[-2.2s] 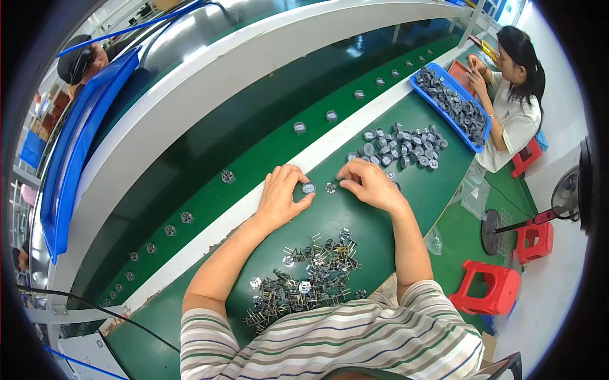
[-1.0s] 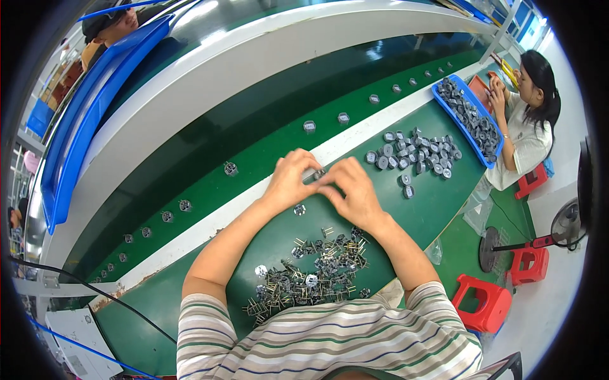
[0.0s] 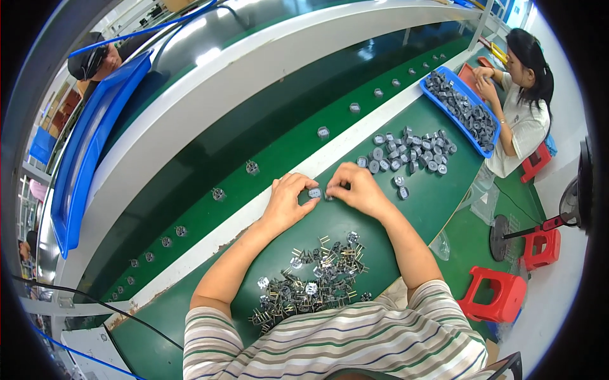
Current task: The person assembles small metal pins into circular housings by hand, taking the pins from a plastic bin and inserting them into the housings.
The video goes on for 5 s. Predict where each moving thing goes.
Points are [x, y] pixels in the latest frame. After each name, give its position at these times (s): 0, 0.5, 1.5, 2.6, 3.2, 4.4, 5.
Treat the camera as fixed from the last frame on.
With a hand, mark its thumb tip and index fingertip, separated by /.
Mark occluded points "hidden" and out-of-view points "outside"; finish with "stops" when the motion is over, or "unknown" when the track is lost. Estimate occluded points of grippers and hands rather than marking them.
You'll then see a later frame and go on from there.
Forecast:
gray circular housing: [314, 193] [306, 198] [222, 210] stops
gray circular housing: hidden hidden hidden [305, 200] [306, 201] [242, 186] [242, 186]
gray circular housing: [323, 132] [323, 132] [323, 132] [323, 132] [323, 132] [309, 196] [309, 201]
metal pin insert: [329, 196] [309, 195] [250, 178] stops
metal pin insert: hidden hidden [321, 203] [324, 193] [306, 200] [240, 181] [240, 181]
metal pin insert: hidden hidden hidden hidden hidden [327, 196] [310, 200]
right hand: [331, 193]/[333, 190] [319, 190]/[321, 187] [336, 201]/[346, 197] [336, 185]/[338, 180] [317, 196]/[319, 189] [331, 194]/[334, 188] [320, 195]/[322, 191]

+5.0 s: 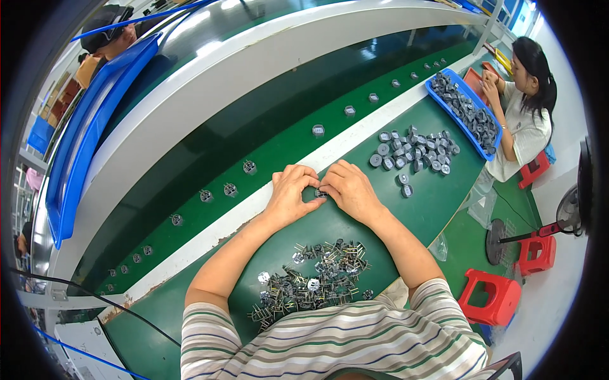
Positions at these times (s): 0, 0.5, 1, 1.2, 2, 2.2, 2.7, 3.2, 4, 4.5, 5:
gray circular housing: [319, 194] [314, 184] [293, 179] [287, 177] [261, 171] stops
gray circular housing: [318, 130] [318, 130] [318, 130] [323, 136] [344, 183] [342, 187] [338, 187] [332, 190] [274, 157] [263, 164] [263, 164]
gray circular housing: [349, 111] [349, 111] [349, 111] [349, 111] [349, 111] [349, 111] [349, 111] [349, 111] [349, 111] [325, 137] [335, 191]
metal pin insert: [320, 193] [316, 183] [297, 179] [291, 177] [261, 170] [261, 170] [261, 170] [261, 170] hidden hidden hidden
metal pin insert: hidden hidden hidden hidden hidden [350, 180] [340, 185] [331, 190] [273, 157] [264, 163] [264, 163]
left hand: [322, 202]/[318, 187] [315, 194]/[311, 180] [291, 160]/[293, 137] [304, 145]/[307, 130] [321, 194]/[322, 177] [325, 199]/[321, 179] [321, 199]/[318, 184] [326, 202]/[321, 186] [274, 165]/[266, 155] [312, 146]/[312, 132] [326, 204]/[322, 183]
right hand: [325, 189]/[328, 186] [328, 197]/[331, 186] [320, 254]/[316, 246] [314, 246]/[313, 241] [343, 180]/[345, 172] [340, 187]/[340, 176] [340, 184]/[341, 180] [328, 187]/[336, 184] [325, 232]/[320, 225] [334, 187]/[337, 184] [339, 181]/[343, 176]

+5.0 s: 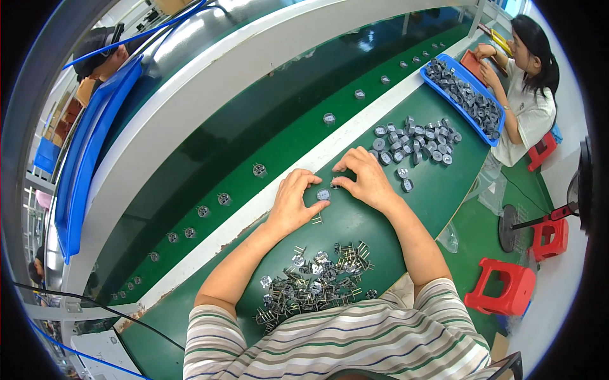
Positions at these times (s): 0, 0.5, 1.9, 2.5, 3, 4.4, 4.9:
gray circular housing: [323, 195] [323, 196] [257, 175] stops
gray circular housing: hidden hidden [338, 193] [332, 190] [332, 190] [325, 200] [323, 198]
gray circular housing: hidden hidden [324, 199] [319, 191] [315, 189] [312, 201] [312, 201]
gray circular housing: hidden hidden [333, 213] [344, 171] hidden hidden hidden
metal pin insert: [335, 184] [324, 195] [257, 174] stops
metal pin insert: [317, 219] [317, 219] [317, 219] [317, 219] [315, 222] [325, 199] [324, 197]
left hand: [326, 204]/[320, 183] [327, 204]/[319, 189] [322, 202]/[324, 188] [315, 193]/[317, 186] [310, 195]/[315, 181] [332, 211]/[324, 193] [332, 211]/[322, 194]
right hand: [337, 180]/[341, 175] [327, 191]/[330, 188] [344, 192]/[341, 181] [356, 175]/[355, 166] [325, 227]/[320, 219] [330, 195]/[331, 193] [331, 197]/[334, 193]

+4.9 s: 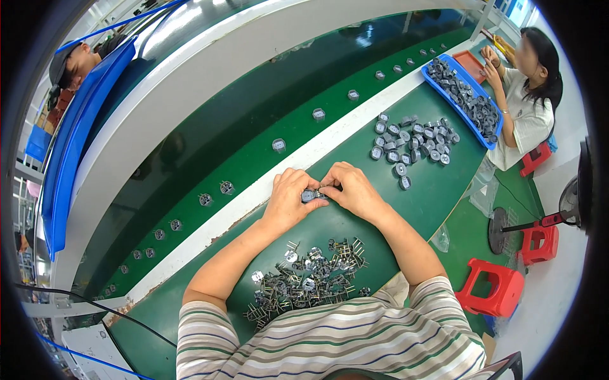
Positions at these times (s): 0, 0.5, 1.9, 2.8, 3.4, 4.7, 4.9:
gray circular housing: [320, 194] [283, 172] [195, 201] stops
gray circular housing: [308, 196] [291, 212] stops
gray circular housing: [278, 145] [278, 145] [315, 191] [261, 154] [210, 181] stops
gray circular housing: [318, 114] [318, 114] [318, 114] [318, 114] [282, 139] [312, 180] [311, 182]
metal pin insert: [321, 193] [283, 171] [219, 183] [219, 183] [219, 183] hidden hidden
metal pin insert: hidden hidden [317, 187] [268, 152] hidden [230, 169] [230, 169]
left hand: [325, 206]/[316, 188] [291, 182]/[282, 171] [319, 201]/[313, 186] [273, 163]/[264, 154] [273, 165]/[286, 151] [320, 195]/[312, 172] [321, 195]/[311, 177]
right hand: [325, 192]/[329, 188] [367, 248]/[349, 222] [320, 186]/[325, 182] [359, 251]/[331, 227] [323, 216]/[317, 199] [324, 176]/[329, 173] [319, 178]/[323, 175]

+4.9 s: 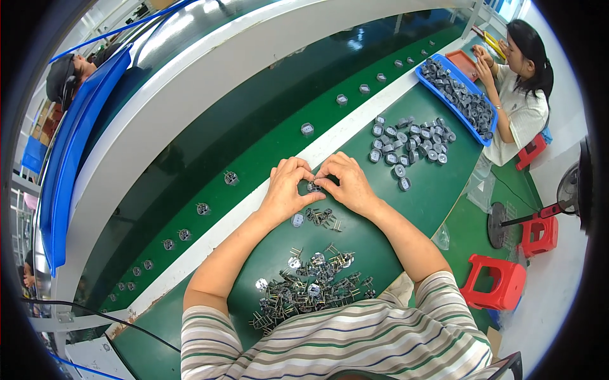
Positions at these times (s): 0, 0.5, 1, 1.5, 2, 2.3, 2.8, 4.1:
gray circular housing: [297, 219] [297, 219] [297, 219] [293, 213] [312, 188] [312, 187] [313, 190] hidden
gray circular housing: [313, 187] [304, 188] [255, 160] [246, 169] stops
gray circular housing: [307, 129] [307, 129] [307, 129] [307, 129] [307, 129] [307, 129] [307, 129] [269, 158]
metal pin insert: [315, 185] [305, 187] [255, 159] [246, 168] [246, 168] [246, 168] [246, 168] hidden
metal pin insert: hidden hidden hidden hidden hidden [331, 177] [314, 189] hidden
left hand: [321, 200]/[311, 182] [320, 196]/[311, 181] [264, 167]/[253, 154] [297, 230]/[299, 205] [317, 202]/[313, 182] [318, 201]/[311, 178] [316, 200]/[305, 184] [273, 167]/[267, 157]
right hand: [318, 183]/[323, 179] [319, 184]/[322, 177] [312, 222]/[318, 214] [317, 185]/[319, 178] [329, 179]/[332, 173] [333, 182]/[335, 175] [316, 184]/[319, 179] [334, 182]/[335, 177]

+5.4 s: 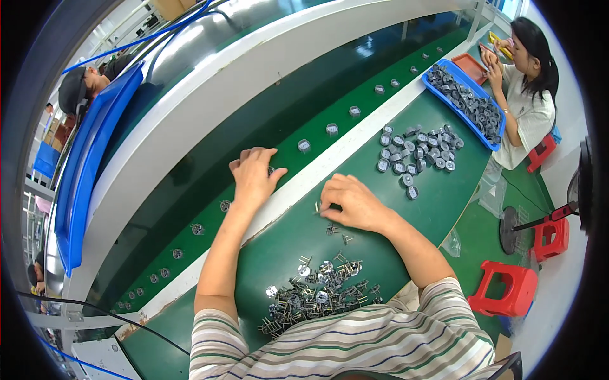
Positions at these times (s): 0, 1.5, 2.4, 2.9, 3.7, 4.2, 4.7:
gray circular housing: [271, 171] [243, 191] stops
gray circular housing: [304, 145] [321, 199] [276, 190] [248, 184] stops
gray circular housing: hidden hidden [346, 185] [312, 209] [323, 206] stops
gray circular housing: hidden hidden hidden [309, 223] [312, 206] [317, 207] hidden
metal pin insert: [271, 170] [243, 190] stops
metal pin insert: [318, 208] [323, 199] [277, 190] [248, 184] stops
left hand: [283, 170]/[274, 152] [326, 209]/[321, 196] [295, 175]/[298, 158] [302, 211]/[318, 194] [322, 219]/[316, 201] [330, 218]/[319, 203] [326, 214]/[319, 201]
right hand: [326, 216]/[329, 213] [330, 194]/[334, 192] [351, 191]/[352, 166] [346, 206]/[341, 195] [338, 202]/[339, 196] [332, 204]/[339, 199] [333, 204]/[338, 196]

